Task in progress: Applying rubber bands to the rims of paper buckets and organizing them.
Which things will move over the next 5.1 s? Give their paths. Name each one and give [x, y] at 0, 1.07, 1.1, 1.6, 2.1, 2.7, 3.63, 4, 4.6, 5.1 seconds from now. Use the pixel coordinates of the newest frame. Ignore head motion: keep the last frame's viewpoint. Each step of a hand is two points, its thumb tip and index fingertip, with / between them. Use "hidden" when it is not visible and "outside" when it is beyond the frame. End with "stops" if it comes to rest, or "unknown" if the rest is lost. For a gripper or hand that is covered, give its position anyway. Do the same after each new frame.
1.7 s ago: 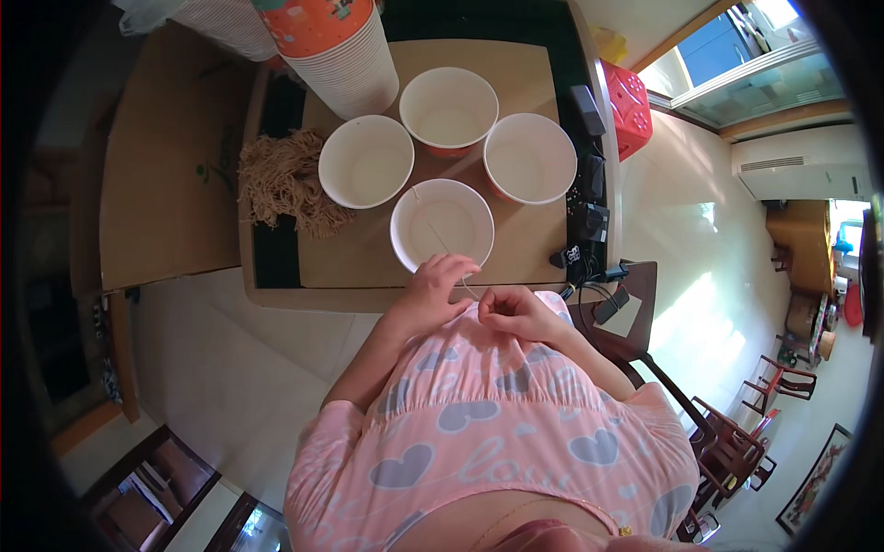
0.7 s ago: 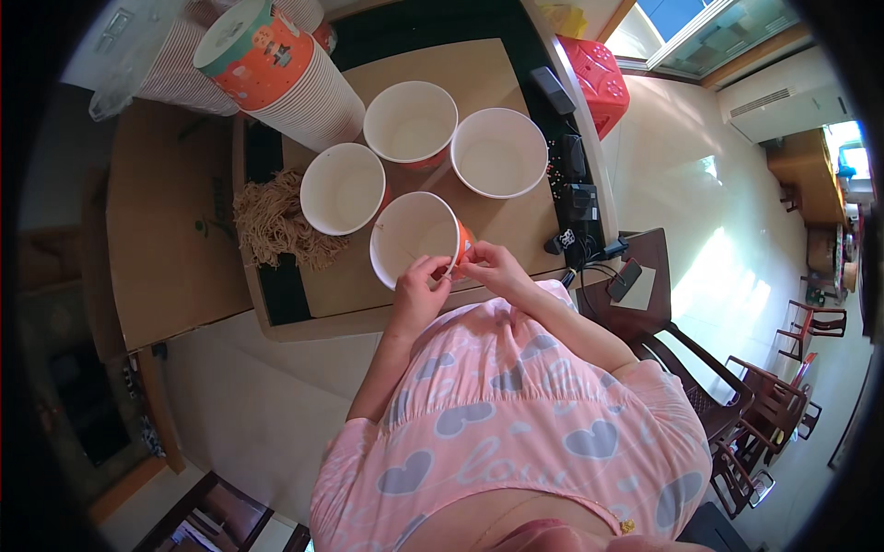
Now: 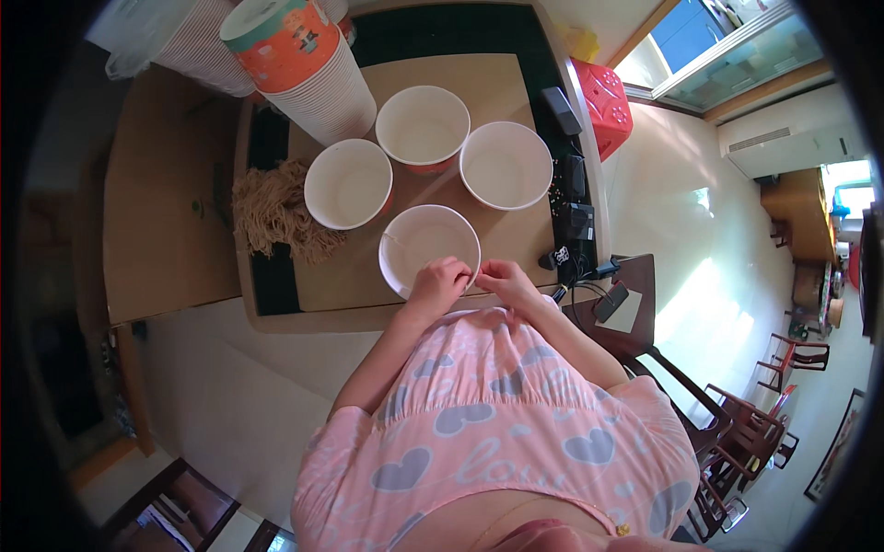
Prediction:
orange and white paper bucket: [430, 250] [392, 257] [392, 259] stops
tan elastic string: [413, 258] [452, 281] [452, 282] [447, 270] [455, 268] [456, 273] [458, 275] [457, 265] [465, 275] [465, 275]
left hand: [464, 276]/[466, 274] [444, 296]/[441, 287] [443, 296]/[439, 288] [470, 283]/[462, 246] [462, 277]/[457, 262] [462, 282]/[460, 268] [457, 288]/[453, 277] [469, 275]/[466, 268] [468, 285]/[469, 281] [468, 284]/[468, 280]
right hand: [475, 277]/[474, 279] [465, 266]/[468, 263] [464, 267]/[468, 263] [461, 274]/[461, 268] [462, 268]/[459, 263] [463, 268]/[459, 261] [463, 270]/[463, 264] [463, 270]/[463, 265] stops

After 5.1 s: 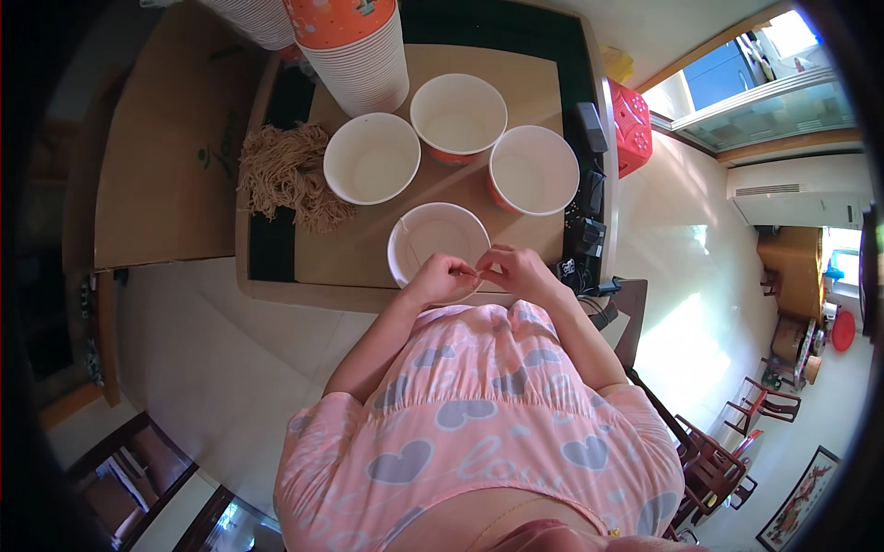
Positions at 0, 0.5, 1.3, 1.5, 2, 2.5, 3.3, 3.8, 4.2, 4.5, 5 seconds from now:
left hand: [474, 282]/[474, 277] [477, 278]/[474, 277] [471, 274]/[470, 270] [470, 275]/[471, 272] [471, 277]/[471, 275] [467, 277]/[459, 272] [460, 279]/[463, 272] [461, 263]/[461, 269] [454, 257]/[460, 264] stops
right hand: [486, 277]/[482, 264] [484, 270]/[490, 269] [481, 265]/[481, 257] [478, 269]/[476, 257] [480, 270]/[477, 263] [477, 266]/[483, 260] [470, 266]/[471, 263] [474, 269]/[475, 265] [475, 273]/[467, 259] [474, 272]/[467, 260] [469, 267]/[470, 264]

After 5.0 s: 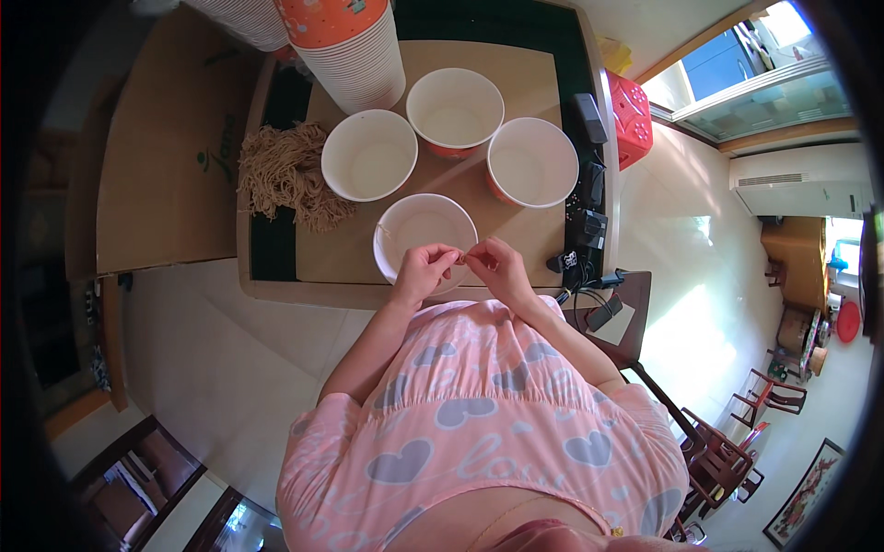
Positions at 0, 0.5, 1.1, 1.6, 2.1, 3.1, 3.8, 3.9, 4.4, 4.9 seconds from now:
tan elastic string: [463, 255] [462, 254] [448, 268] [450, 267] [448, 266] [449, 263] [449, 264] [450, 264] [452, 263] [473, 273]
left hand: [458, 256]/[461, 254] [458, 259]/[460, 254] [438, 269]/[439, 265] [439, 267]/[442, 265] [439, 265]/[442, 265] [442, 264]/[444, 266] [442, 263]/[443, 266] [442, 263]/[442, 267] [441, 262]/[439, 263] [468, 276]/[467, 275]
right hand: [470, 261]/[471, 258] [469, 260]/[471, 258] [458, 272]/[457, 259] [458, 273]/[461, 265] [458, 274]/[458, 266] [459, 270]/[460, 263] [461, 271]/[456, 265] [461, 272]/[456, 266] [461, 270]/[459, 263] [483, 267]/[481, 261]

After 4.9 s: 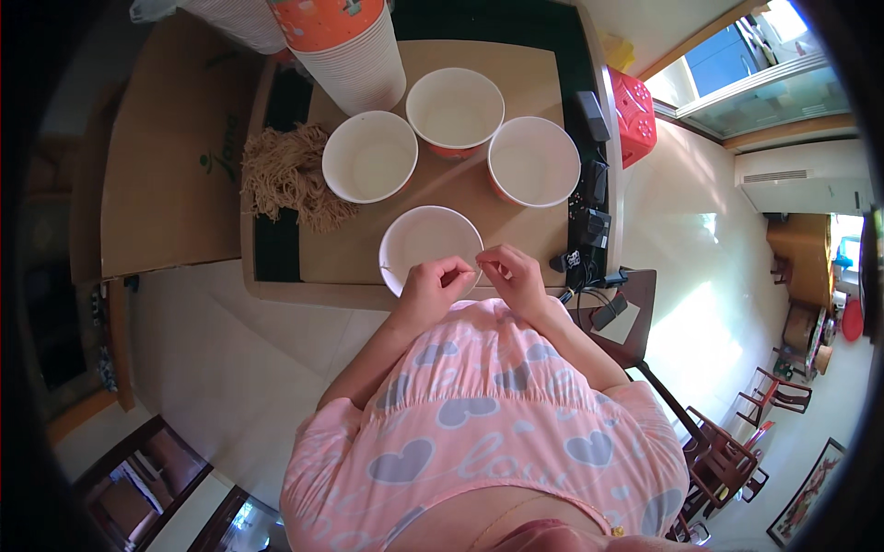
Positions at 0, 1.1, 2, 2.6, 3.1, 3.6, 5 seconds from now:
orange and white paper bucket: [431, 250] [445, 260] [422, 259] [437, 269] [477, 183] [521, 31] [497, 60]
tan elastic string: [474, 273] [494, 287] [420, 221] [441, 197] [464, 171] [520, 46] [503, 83]
left hand: [469, 276]/[468, 276] [487, 312]/[486, 313] [381, 224]/[383, 221] [389, 259]/[397, 267] [395, 187]/[394, 149] [483, 17]/[495, 2] [461, 52]/[465, 49]
right hand: [484, 267]/[482, 261] [497, 253]/[500, 248] [466, 219]/[459, 205] [462, 243]/[467, 255] [539, 169]/[520, 151] [555, 59]/[554, 56] [558, 165]/[545, 145]

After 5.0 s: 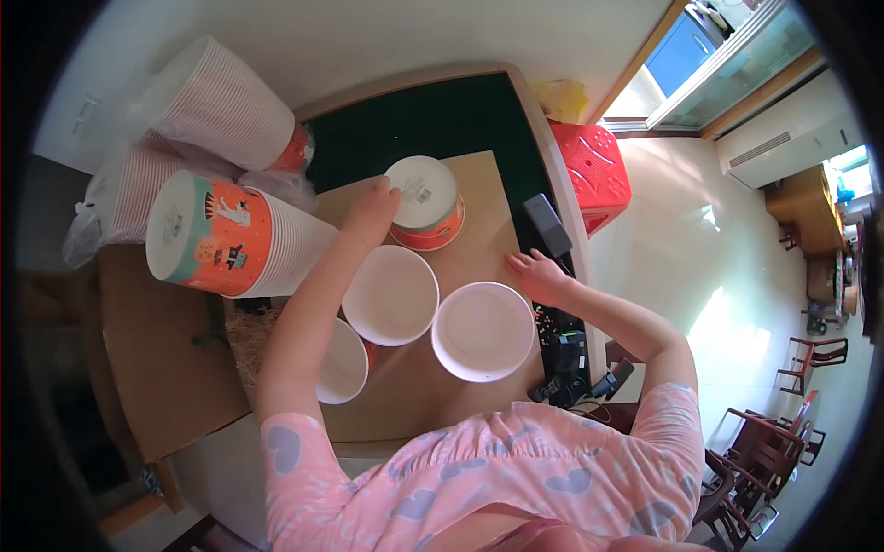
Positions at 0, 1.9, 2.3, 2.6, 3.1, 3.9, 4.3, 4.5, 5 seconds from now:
orange and white paper bucket: [343, 363] [343, 363] [343, 363] [343, 363] [343, 363] [343, 363] [344, 393] [364, 402] [388, 395]
left hand: [386, 205]/[390, 197] [351, 484]/[362, 471] [290, 379]/[287, 378] [285, 375]/[284, 375] [420, 435]/[416, 433] [379, 399]/[372, 390] [343, 393]/[340, 382] [372, 404]/[370, 390] [432, 405]/[429, 393]
right hand: [524, 283]/[507, 263] [402, 493]/[399, 492] [425, 439]/[423, 438] [437, 443]/[434, 441] [416, 421]/[417, 427] [437, 413]/[435, 418] [462, 420]/[457, 421] [443, 420]/[442, 418] [443, 431]/[443, 427]

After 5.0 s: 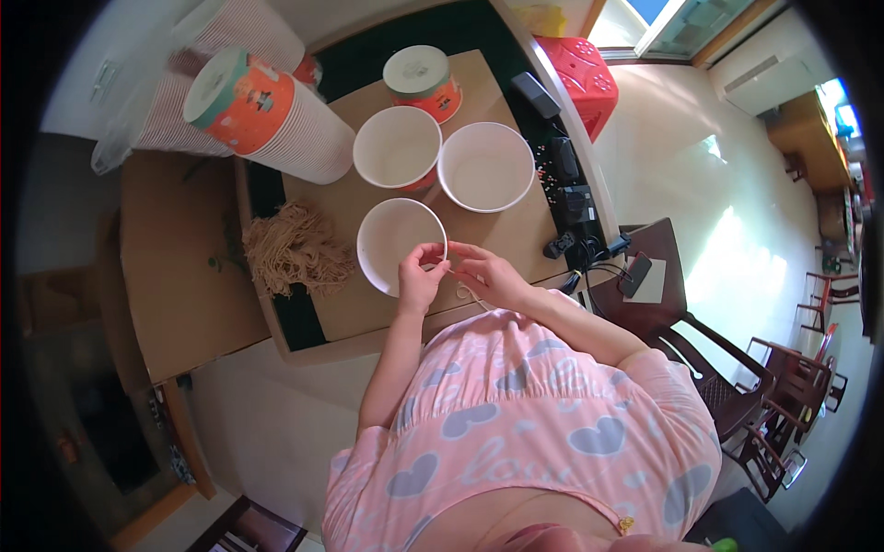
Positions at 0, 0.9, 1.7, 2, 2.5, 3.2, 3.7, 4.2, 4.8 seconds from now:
tan elastic string: [467, 291] [473, 290] [469, 292] [470, 292] [470, 290] [468, 290] [433, 275] [460, 286] [460, 288]
left hand: [448, 261]/[444, 249] [430, 268]/[426, 251] [435, 275]/[434, 256] [435, 277]/[434, 257] [437, 277]/[436, 256] [443, 258]/[445, 258] [433, 254]/[437, 251] [438, 257]/[439, 259] [440, 275]/[446, 275]
right hand: [460, 280]/[460, 279] [453, 261]/[452, 258] [443, 264]/[437, 264] [444, 265]/[440, 267] [444, 265]/[439, 264] [458, 268]/[455, 267] [435, 310]/[437, 304] [450, 254]/[454, 247] [428, 256]/[433, 251]

